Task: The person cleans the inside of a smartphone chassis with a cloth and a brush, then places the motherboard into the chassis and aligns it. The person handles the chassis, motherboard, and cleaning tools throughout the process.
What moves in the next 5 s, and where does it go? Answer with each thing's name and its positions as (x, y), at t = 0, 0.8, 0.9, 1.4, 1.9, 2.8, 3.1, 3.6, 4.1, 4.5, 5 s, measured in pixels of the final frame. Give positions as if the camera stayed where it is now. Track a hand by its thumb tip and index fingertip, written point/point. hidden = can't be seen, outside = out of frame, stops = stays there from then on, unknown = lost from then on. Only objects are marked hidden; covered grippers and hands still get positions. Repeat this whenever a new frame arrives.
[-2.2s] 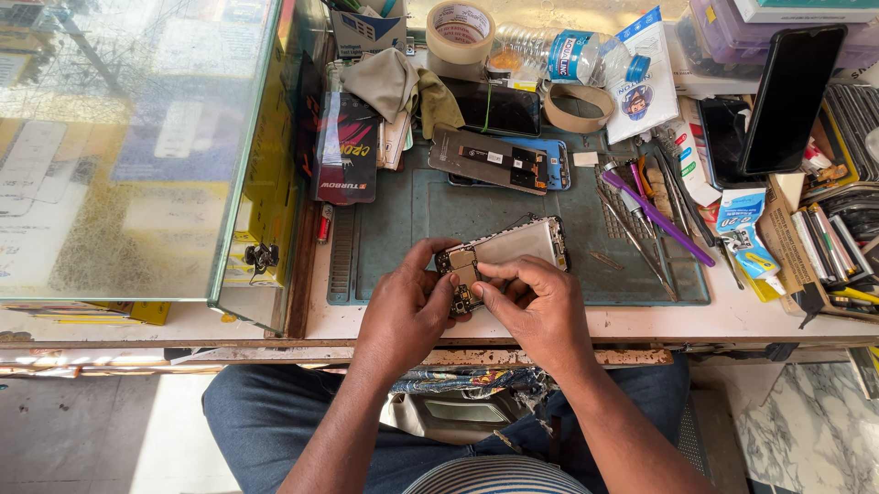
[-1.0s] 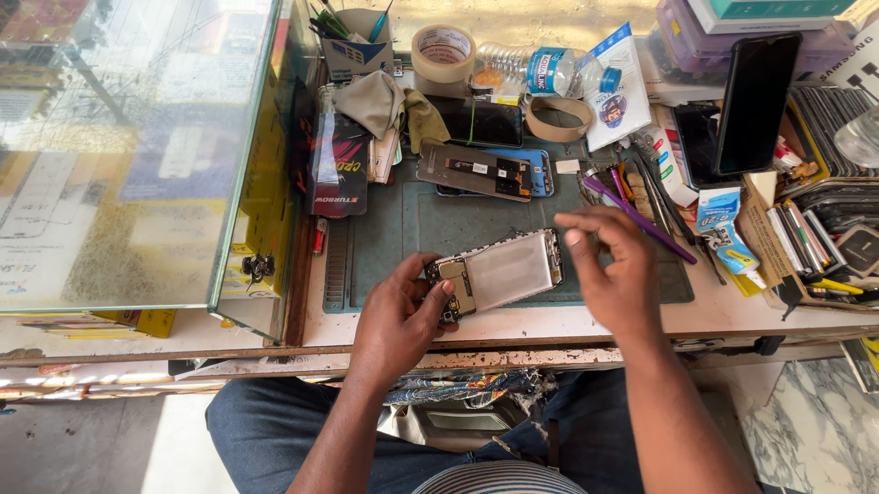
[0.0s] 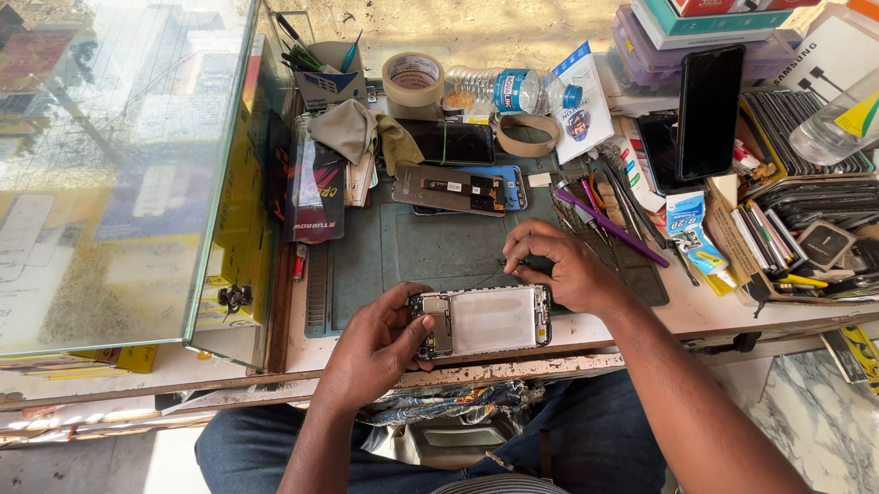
smartphone chassis: (482, 321) (475, 317) (475, 317) (472, 314) (475, 314) (464, 323) (468, 320) (472, 316) (476, 313) stops
small black circuit board: (508, 262) (518, 261) (519, 260) (541, 255) (532, 282) hidden hidden hidden (529, 301) (533, 297) (540, 294)
right hand: (508, 281)/(504, 267) (513, 277)/(493, 249) (515, 278)/(491, 249) (533, 268)/(520, 245) (515, 286)/(511, 257) (447, 294)/(450, 287) (456, 291)/(456, 285) (480, 287)/(474, 283) (512, 279)/(511, 273) (525, 276)/(522, 272) (533, 276)/(528, 271)

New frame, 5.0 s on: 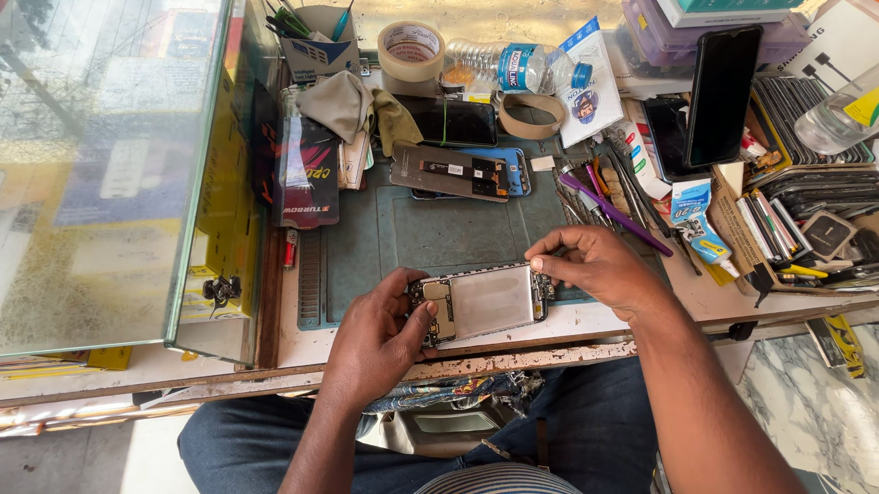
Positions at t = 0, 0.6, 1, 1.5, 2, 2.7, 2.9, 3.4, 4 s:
phone motherboard with metal shield: (434, 307) (435, 307) (434, 307) (434, 307) (434, 301) (430, 298) (432, 301) (433, 290) (429, 282)
left hand: (432, 303)/(430, 280) (432, 305)/(429, 284) (431, 305)/(430, 283) (432, 302)/(430, 281) (434, 297)/(427, 278) (432, 295)/(415, 265) (435, 295)/(418, 267) (431, 286)/(409, 265) (432, 299)/(402, 256)
right hand: (534, 265)/(529, 259) (545, 269)/(537, 257) (541, 267)/(538, 260) (537, 282)/(533, 260) (538, 283)/(532, 258) (539, 285)/(532, 259) (540, 285)/(531, 258) (542, 294)/(532, 261) (552, 293)/(539, 255)

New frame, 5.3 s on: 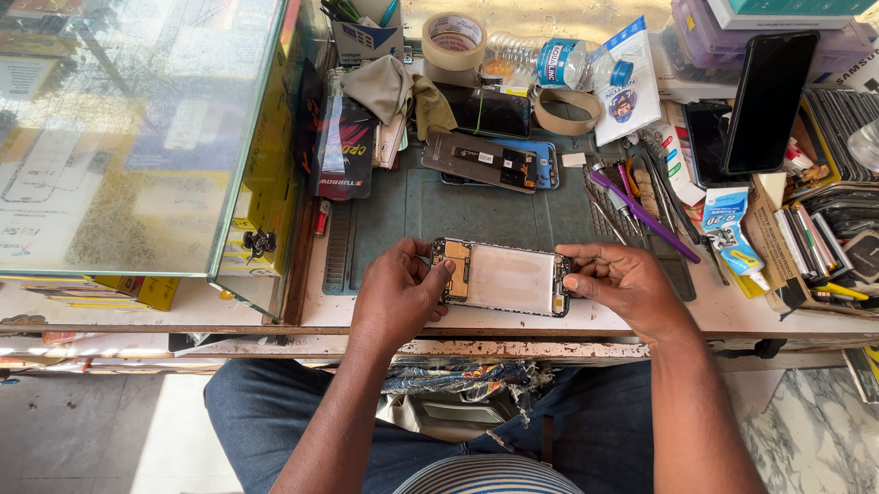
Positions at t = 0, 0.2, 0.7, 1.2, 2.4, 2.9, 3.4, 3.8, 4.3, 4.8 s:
smartphone chassis: (500, 277) (499, 276) (496, 277) (495, 276) (530, 429) (543, 440) stops
phone motherboard with metal shield: (453, 266) (452, 263) (449, 264) (448, 263) (522, 368) (539, 376) (542, 376) stops
small black circuit board: (563, 273) (562, 272) (558, 274) (557, 274) hidden hidden outside stops
left hand: (449, 262)/(434, 257) (459, 270)/(430, 252) (459, 271)/(431, 254) (462, 283)/(429, 243) (521, 383)/(523, 376) (534, 387)/(530, 389) (522, 380)/(528, 412) (526, 386)/(532, 414) (527, 385)/(540, 403) (527, 393)/(537, 405)
right hand: (569, 285)/(560, 252) (570, 282)/(560, 251) (567, 286)/(558, 251) (564, 281)/(554, 253) (545, 370)/(556, 388) (560, 362)/(559, 380) (568, 363)/(555, 373) (573, 370)/(554, 371) (577, 379)/(555, 367) (545, 397)/(544, 366)

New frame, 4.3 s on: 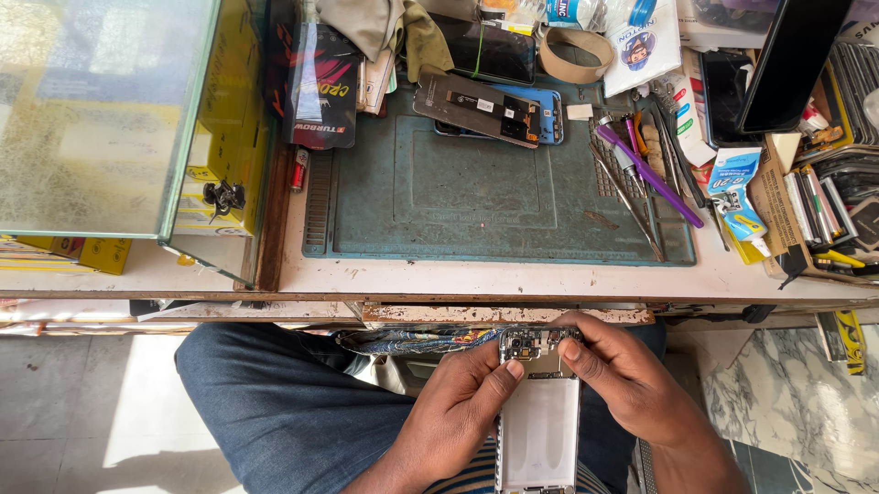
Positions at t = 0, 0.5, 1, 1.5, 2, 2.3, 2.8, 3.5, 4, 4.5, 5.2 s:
phone motherboard with metal shield: (540, 353) (541, 348) (540, 349) (541, 349) (539, 347) (539, 346) (535, 347) (536, 345) (526, 346) (520, 346) (532, 353)
left hand: (521, 361)/(532, 378) (520, 369)/(528, 380) (528, 376)/(544, 380) (525, 363)/(542, 371) (523, 361)/(539, 368) (523, 363)/(536, 364) (530, 372)/(538, 359) (530, 370)/(545, 356) (529, 372)/(542, 375) (513, 361)/(531, 368) (530, 371)/(526, 386)
right hand: (569, 351)/(545, 337) (535, 370)/(534, 337) (548, 366)/(541, 328) (548, 383)/(549, 309) (558, 377)/(559, 314) (561, 379)/(565, 317) (560, 379)/(561, 327) (560, 379)/(554, 327) (554, 377)/(544, 330) (548, 382)/(538, 326) (568, 360)/(561, 349)

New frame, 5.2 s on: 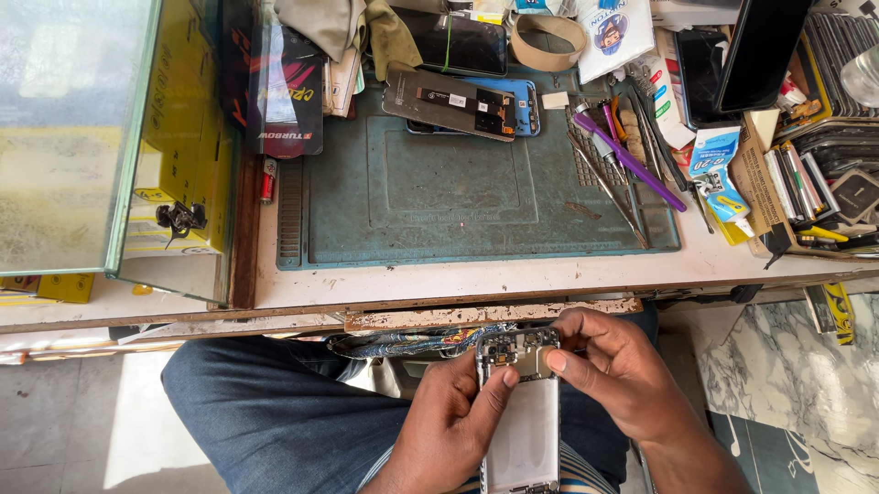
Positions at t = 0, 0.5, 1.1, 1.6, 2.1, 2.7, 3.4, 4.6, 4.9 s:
smartphone chassis: (521, 416) (513, 406) (512, 409) (509, 407) (495, 394) (491, 394) (479, 382) (501, 406) (506, 407)
phone motherboard with metal shield: (521, 354) (510, 343) (509, 343) (506, 342) (488, 329) (485, 329) (467, 317) (502, 342) (507, 344)
small black circuit board: (533, 485) (530, 483) (530, 485) (527, 481) (515, 471) (512, 469) (505, 454) (515, 484) (518, 486)
left hand: (518, 375)/(515, 389) (500, 355)/(511, 370) (500, 356)/(508, 374) (497, 356)/(504, 373) (478, 343)/(495, 351) (476, 341)/(491, 349) (459, 329)/(472, 346) (492, 354)/(494, 373) (501, 356)/(496, 379)
right hand: (558, 359)/(550, 347) (565, 352)/(539, 327) (557, 366)/(531, 328) (550, 365)/(529, 327) (541, 386)/(516, 337) (537, 393)/(509, 346) (531, 416)/(512, 380) (552, 377)/(543, 397) (548, 374)/(550, 395)

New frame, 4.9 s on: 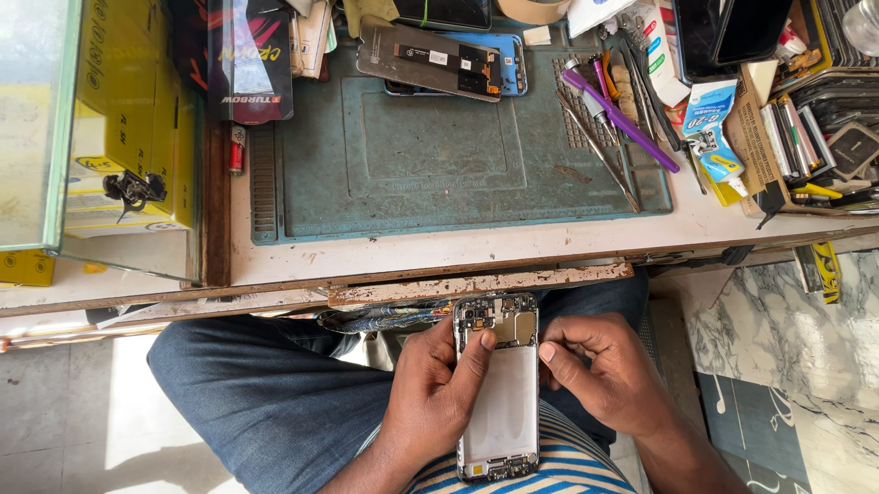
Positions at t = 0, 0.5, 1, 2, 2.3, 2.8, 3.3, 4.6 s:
smartphone chassis: (497, 387) (503, 391) (504, 394) (506, 401) (506, 402) (510, 402) (510, 394) (446, 315)
phone motherboard with metal shield: (497, 322) (507, 327) (508, 332) (509, 335) (508, 336) (510, 337) (515, 331) (426, 259)
small black circuit board: (511, 467) (511, 471) (512, 475) (512, 482) (514, 485) (513, 483) (510, 475) (483, 385)
left hand: (491, 336)/(487, 359) (501, 342)/(493, 367) (501, 344)/(493, 365) (483, 326)/(480, 358) (482, 328)/(475, 362) (509, 352)/(506, 361) (499, 382)/(513, 354) (423, 283)/(431, 272)
right hand: (541, 351)/(543, 372) (548, 359)/(557, 366) (551, 358)/(560, 370) (531, 337)/(521, 316) (531, 339)/(522, 320) (529, 322)/(535, 323) (534, 315)/(542, 319) (490, 389)/(478, 362)

